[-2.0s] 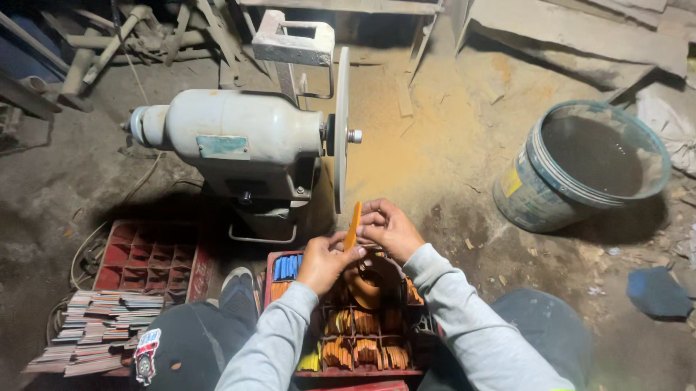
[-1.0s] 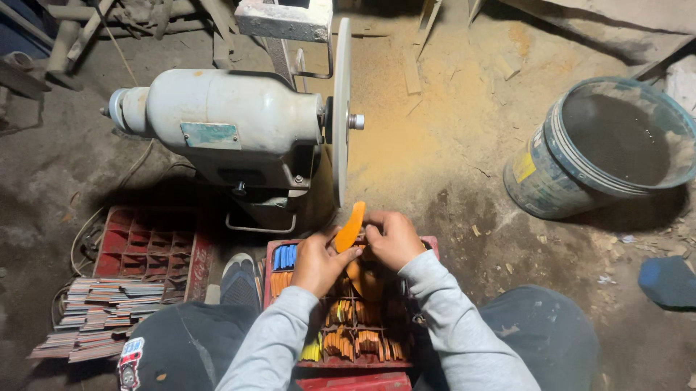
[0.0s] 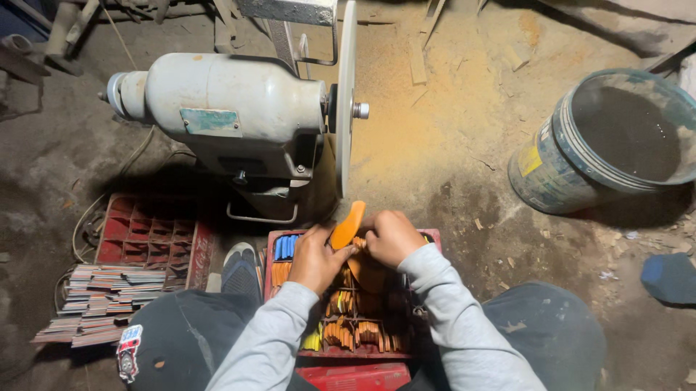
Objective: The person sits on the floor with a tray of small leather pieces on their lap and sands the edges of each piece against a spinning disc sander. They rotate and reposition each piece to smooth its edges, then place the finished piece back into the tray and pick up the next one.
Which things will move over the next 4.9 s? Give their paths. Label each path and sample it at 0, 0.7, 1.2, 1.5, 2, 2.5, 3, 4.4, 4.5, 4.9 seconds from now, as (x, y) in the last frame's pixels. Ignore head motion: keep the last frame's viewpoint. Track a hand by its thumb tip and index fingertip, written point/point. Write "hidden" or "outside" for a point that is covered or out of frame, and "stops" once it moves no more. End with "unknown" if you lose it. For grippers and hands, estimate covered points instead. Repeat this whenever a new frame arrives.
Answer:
curved orange leather piece: (348, 226) (351, 185) (347, 223) (352, 193) (349, 198) (357, 229) (363, 219) (350, 183) (350, 184) (348, 202)
left hand: (353, 248)/(337, 228) (354, 213)/(353, 200) (349, 245)/(333, 222) (359, 221)/(358, 213) (355, 223)/(357, 220) (363, 265)/(351, 252) (358, 240)/(347, 223) (352, 210)/(354, 213) (351, 205)/(354, 212) (352, 228)/(353, 236)
right hand: (368, 232)/(357, 224) (362, 198)/(350, 177) (366, 234)/(356, 222) (368, 206)/(356, 189) (364, 212)/(351, 192) (363, 240)/(363, 222) (381, 199)/(376, 194) (365, 194)/(353, 177) (363, 193)/(350, 175) (362, 212)/(352, 197)

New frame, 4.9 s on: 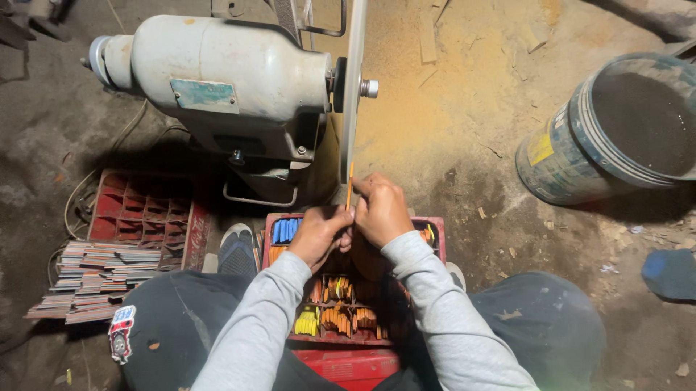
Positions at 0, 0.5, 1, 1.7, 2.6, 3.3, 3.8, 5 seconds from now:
curved orange leather piece: (349, 187) (352, 173) (354, 191) (354, 173) (354, 204) (352, 189) (361, 225) (350, 185)
left hand: (353, 213)/(353, 221) (357, 198)/(358, 203) (358, 214)/(357, 217) (355, 197)/(358, 200) (350, 224)/(343, 213) (358, 210)/(359, 214) (345, 228)/(346, 203) (355, 215)/(357, 212)
right hand: (364, 198)/(354, 181) (370, 184)/(358, 171) (368, 199)/(359, 192) (366, 181)/(356, 166) (378, 209)/(365, 203) (366, 198)/(358, 185) (375, 220)/(368, 212) (369, 199)/(356, 178)

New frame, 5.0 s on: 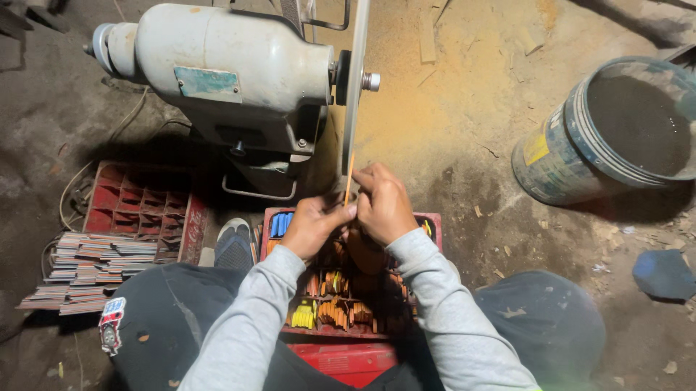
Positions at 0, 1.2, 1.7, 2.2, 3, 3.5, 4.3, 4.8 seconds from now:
curved orange leather piece: hidden (379, 228) (369, 228) (352, 171) (350, 195) (350, 174) (352, 175) (349, 170)
left hand: (353, 210)/(355, 207) (350, 255)/(361, 245) (360, 246)/(357, 222) (356, 200)/(358, 194) (354, 221)/(353, 210) (352, 204)/(354, 204) (352, 204)/(355, 198) (347, 197)/(350, 199)
right hand: (368, 194)/(356, 173) (393, 225)/(392, 217) (373, 226)/(379, 226) (368, 181)/(358, 161) (369, 199)/(353, 188) (362, 182)/(352, 162) (363, 185)/(357, 174) (355, 183)/(353, 174)

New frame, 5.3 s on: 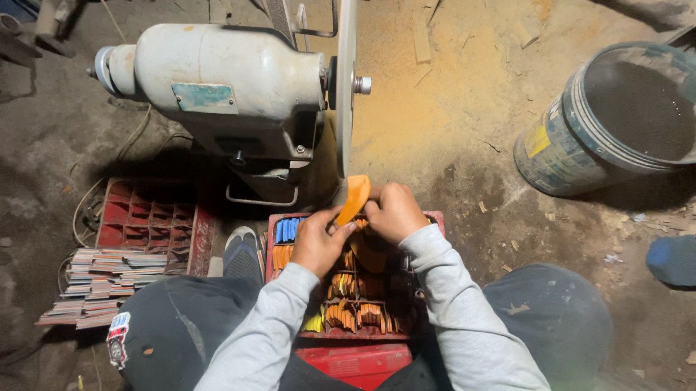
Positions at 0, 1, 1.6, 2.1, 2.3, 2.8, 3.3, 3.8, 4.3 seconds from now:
curved orange leather piece: (353, 200) (348, 189) (352, 167) (349, 178) (348, 218) (359, 221) (351, 172) (350, 168) (351, 206)
left hand: (351, 229)/(341, 209) (352, 220)/(359, 212) (354, 195)/(355, 196) (349, 206)/(352, 207) (355, 249)/(345, 247) (364, 247)/(337, 201) (359, 199)/(356, 193) (356, 194)/(357, 197) (359, 231)/(344, 205)
right hand: (370, 202)/(356, 196) (359, 202)/(353, 185) (361, 179)/(355, 165) (358, 189)/(355, 181) (365, 228)/(351, 217) (372, 217)/(368, 200) (372, 179)/(358, 166) (370, 179)/(354, 159) (374, 202)/(364, 200)

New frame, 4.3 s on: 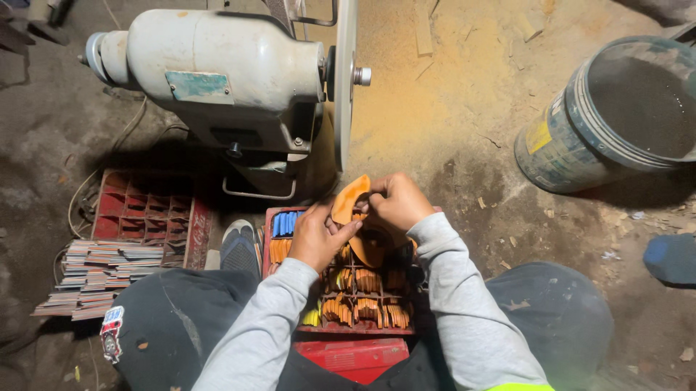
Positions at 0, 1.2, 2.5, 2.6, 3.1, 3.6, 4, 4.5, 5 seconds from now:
curved orange leather piece: (349, 200) (343, 207) (349, 212) (349, 215) (359, 185) (349, 157) (348, 190) (359, 204) (367, 215)
left hand: (357, 226)/(342, 199) (348, 228)/(332, 203) (342, 232)/(333, 202) (343, 231)/(338, 196) (356, 219)/(351, 197) (354, 186)/(356, 180) (358, 222)/(361, 206) (341, 230)/(340, 208) (358, 225)/(363, 210)
right hand: (373, 197)/(362, 194) (373, 208)/(359, 206) (379, 199)/(361, 199) (371, 207)/(364, 209) (357, 202)/(370, 196) (364, 172)/(351, 142) (368, 195)/(354, 184) (391, 203)/(378, 196) (384, 216)/(383, 206)

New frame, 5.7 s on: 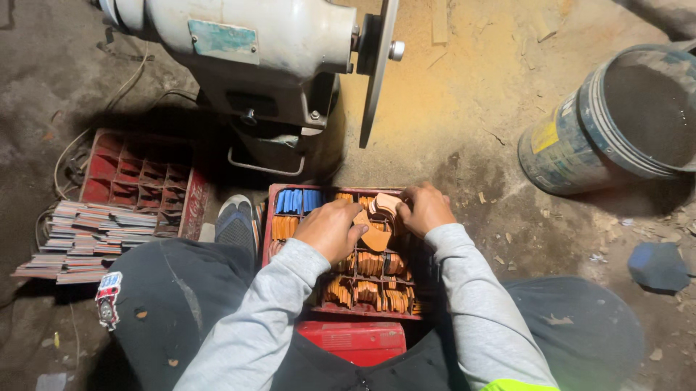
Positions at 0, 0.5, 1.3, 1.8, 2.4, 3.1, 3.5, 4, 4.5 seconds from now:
curved orange leather piece: hidden hidden (396, 214) (357, 196) (364, 153) (359, 163) (366, 156) (361, 138) (351, 187)
left hand: (365, 227)/(358, 211) (363, 229)/(356, 212) (355, 220)/(345, 208) (345, 220)/(336, 197) (368, 181)/(364, 170) (365, 190)/(359, 175) (367, 185)/(361, 170) (362, 166)/(362, 163) (350, 212)/(336, 186)
right hand: (401, 206)/(406, 198) (396, 216)/(400, 204) (363, 234)/(364, 230) (361, 216)/(368, 203) (378, 161)/(372, 138) (378, 175)/(365, 155) (384, 166)/(374, 141) (376, 154)/(365, 120) (381, 191)/(363, 180)

